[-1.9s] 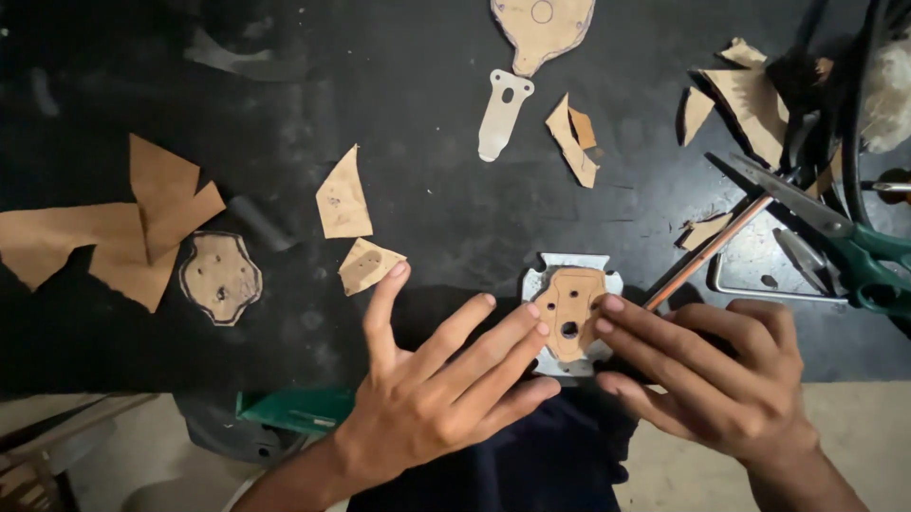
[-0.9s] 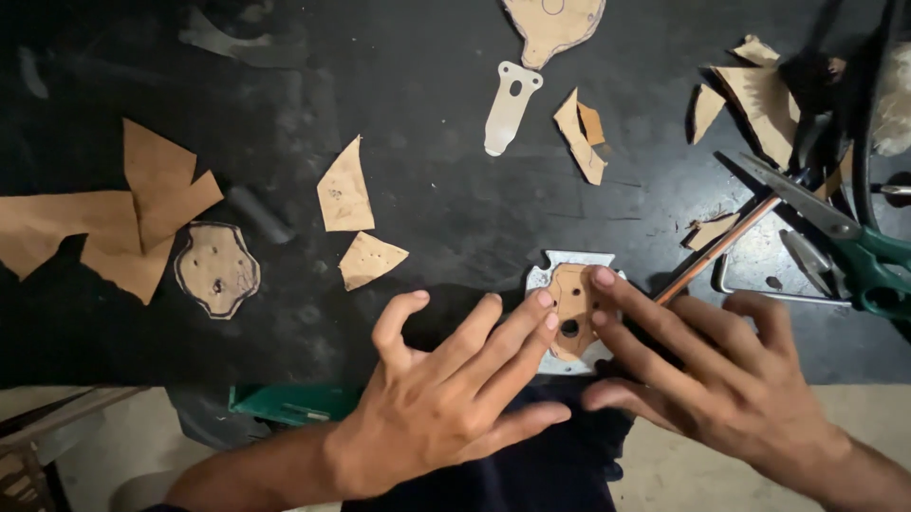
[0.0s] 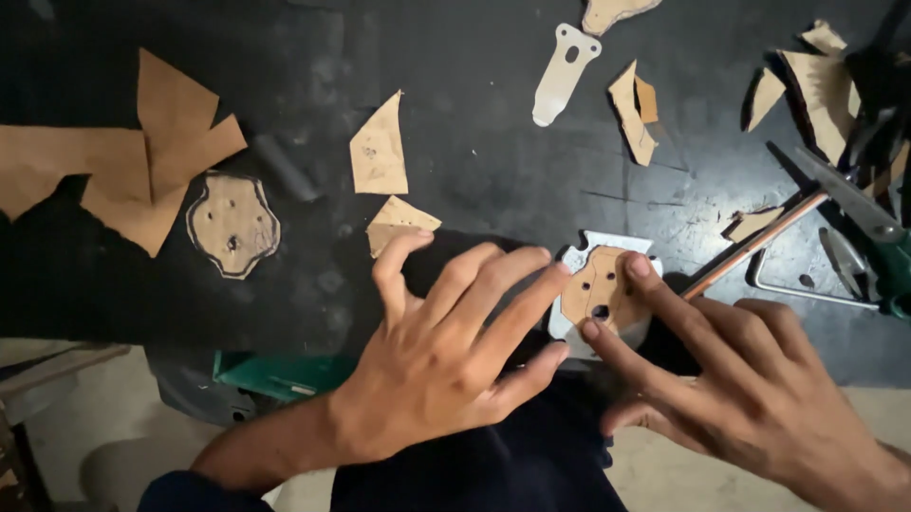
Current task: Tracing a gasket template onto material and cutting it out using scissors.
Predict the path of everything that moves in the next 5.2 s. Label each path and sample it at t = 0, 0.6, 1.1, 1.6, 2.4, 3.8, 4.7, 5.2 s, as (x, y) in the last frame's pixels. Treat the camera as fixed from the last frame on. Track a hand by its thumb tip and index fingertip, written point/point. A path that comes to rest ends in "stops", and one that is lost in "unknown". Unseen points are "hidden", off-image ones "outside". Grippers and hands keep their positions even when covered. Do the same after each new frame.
brown paper gasket with punched holes: (604, 296) (601, 294) (603, 294) (611, 300) (592, 339) (537, 419) (539, 412) (581, 441)
green-handled scissors: (880, 230) (880, 230) (880, 230) (880, 230) (880, 230) (880, 230) (730, 377) (650, 455)
left hand: (568, 342)/(556, 275) (547, 306)/(579, 268) (547, 311)/(571, 290) (542, 294)/(516, 312) (568, 288)/(545, 312) (573, 432)/(551, 418) (554, 440)/(533, 360) (611, 463)/(574, 425)
right hand: (603, 424)/(588, 328) (619, 389)/(588, 326) (620, 394)/(592, 331) (629, 387)/(596, 335) (628, 387)/(592, 346) (708, 431)/(716, 439) unknown

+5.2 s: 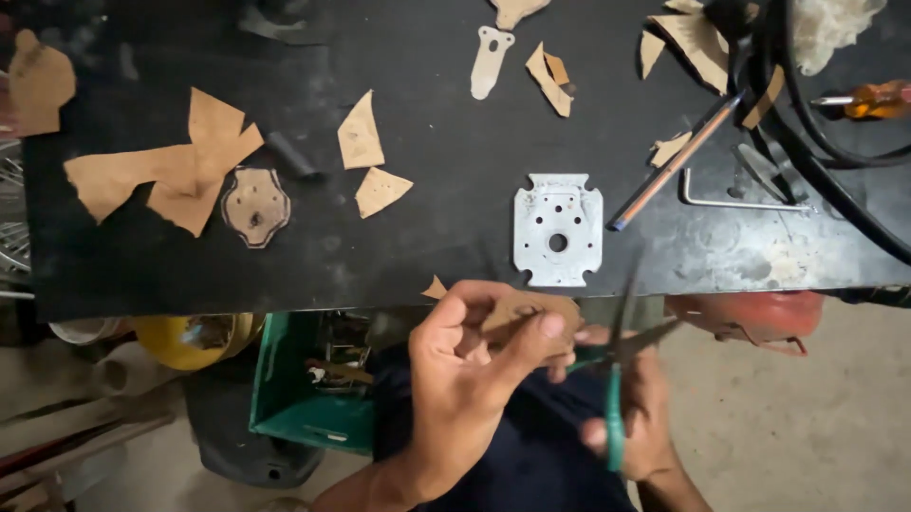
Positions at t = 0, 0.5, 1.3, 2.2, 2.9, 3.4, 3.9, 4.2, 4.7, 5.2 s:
brown paper gasket with punched holes: (532, 319) (557, 348) (555, 355) (532, 359) (504, 367) (487, 378) (504, 380) (516, 382) (518, 381) (511, 386)
green-handled scissors: (616, 356) (611, 371) (610, 372) (587, 383) (576, 396) (568, 405) (585, 391) (576, 396) stops
left hand: (555, 326)/(528, 311) (576, 348)/(545, 339) (574, 352)/(545, 349) (551, 352)/(529, 344) (524, 364)/(510, 353) (509, 379)/(502, 365) (521, 384)/(515, 365) (537, 381)/(518, 371) stops
right hand: (594, 434)/(592, 340) (587, 440)/(596, 338) (583, 444)/(595, 355) (567, 441)/(576, 390) (561, 447)/(570, 396) (557, 458)/(562, 405) (577, 457)/(565, 373) (568, 454)/(566, 386) (564, 452)/(572, 386) (572, 453)/(583, 389)

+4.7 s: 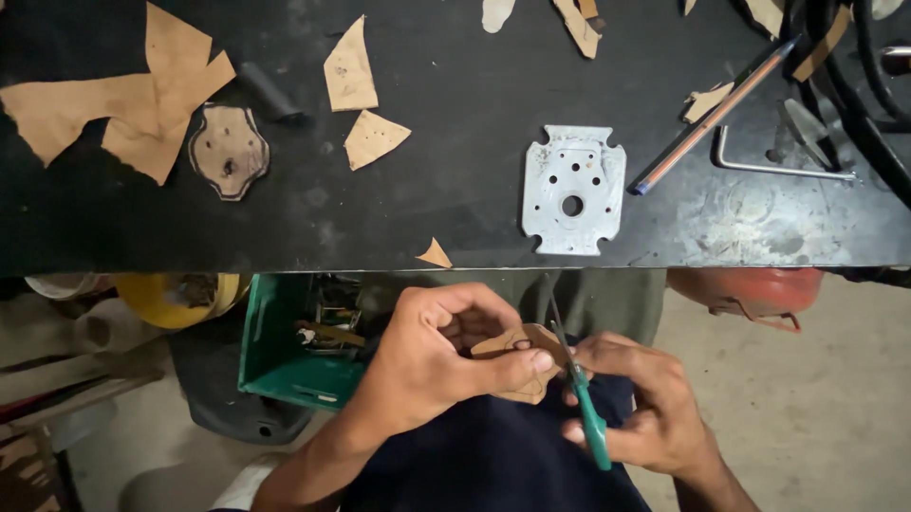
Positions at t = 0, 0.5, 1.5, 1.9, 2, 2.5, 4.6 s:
brown paper gasket with punched holes: (520, 361) (512, 366) (533, 324) (534, 324) (534, 324) (527, 326) (591, 270)
left hand: (546, 362)/(518, 349) (539, 365)/(514, 353) (545, 322)/(515, 322) (544, 328)/(513, 328) (543, 329)/(512, 330) (543, 328)/(508, 330) (593, 229)/(579, 118)
right hand: (563, 434)/(574, 366) (570, 433)/(585, 368) (551, 424)/(562, 359) (541, 413)/(563, 346) (538, 411)/(563, 344) (534, 410)/(565, 345) (892, 231)/(901, 136)

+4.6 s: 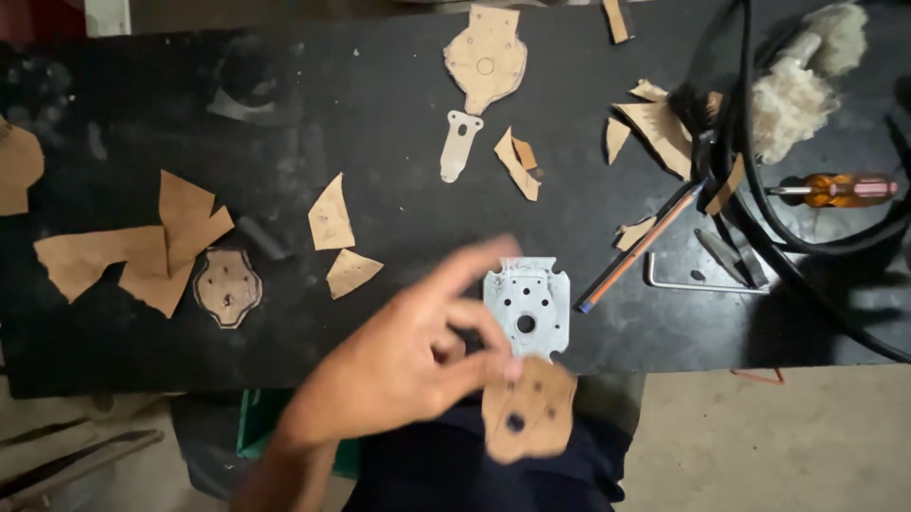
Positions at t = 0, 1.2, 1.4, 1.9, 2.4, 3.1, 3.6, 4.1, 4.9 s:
brown paper gasket with punched holes: (528, 410) (515, 315) (514, 311) (517, 306) (520, 305) (519, 314) (521, 318) (522, 315) (526, 321)
left hand: (525, 377)/(519, 265) (474, 331)/(476, 317) (482, 329)/(479, 306) (497, 320)/(482, 303) (496, 320)/(490, 301) (490, 347)/(487, 301) (458, 374)/(502, 298) (460, 332)/(467, 301) (456, 344)/(484, 304)
right hand: (777, 373)/(768, 301) (532, 365)/(526, 325) (528, 360)/(528, 310) (549, 338)/(549, 313) (546, 337)/(538, 314) (549, 359)/(544, 307) (551, 378)/(536, 322) (550, 422)/(530, 343) (543, 434)/(536, 343)

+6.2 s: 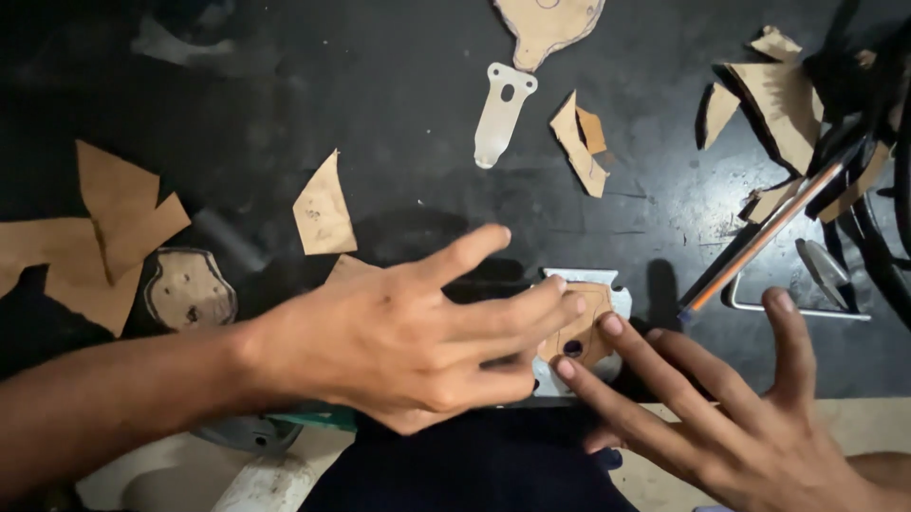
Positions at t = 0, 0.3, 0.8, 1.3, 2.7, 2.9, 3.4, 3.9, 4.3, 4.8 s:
left hand: (502, 378)/(498, 345) (504, 378)/(515, 340) (565, 331)/(561, 276) (557, 352)/(578, 322) (546, 379)/(562, 341) (559, 338)/(579, 298) (545, 370)/(556, 332) (560, 339)/(574, 287) (548, 371)/(564, 325) (561, 338)/(570, 292)
right hand: (591, 437)/(569, 362) (601, 444)/(572, 357) (613, 395)/(569, 358) (622, 386)/(575, 355) (615, 407)/(577, 365) (604, 412)/(568, 359) (602, 418)/(572, 364) (600, 397)/(565, 358) (606, 413)/(571, 365) (599, 407)/(565, 361)

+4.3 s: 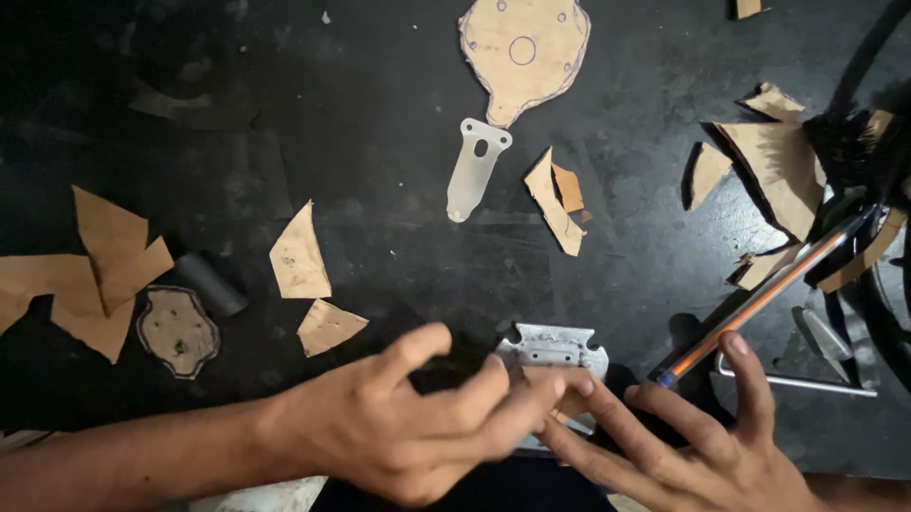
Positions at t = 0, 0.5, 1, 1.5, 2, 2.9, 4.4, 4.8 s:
brown paper gasket with punched holes: (558, 390) (558, 382) (555, 388) (552, 382) (551, 390) (552, 382) (554, 371) (559, 379)
left hand: (507, 444)/(534, 389) (525, 408)/(540, 357) (488, 459)/(521, 400) (515, 395)/(521, 359) (507, 411)/(514, 375) (501, 410)/(504, 385) (527, 420)/(532, 373) (529, 447)/(537, 365)
right hand: (584, 469)/(547, 420) (577, 463)/(540, 417) (580, 480)/(549, 421) (584, 431)/(536, 414) (584, 419)/(537, 410) (557, 431)/(561, 401) (572, 434)/(546, 399) (569, 437)/(545, 399)

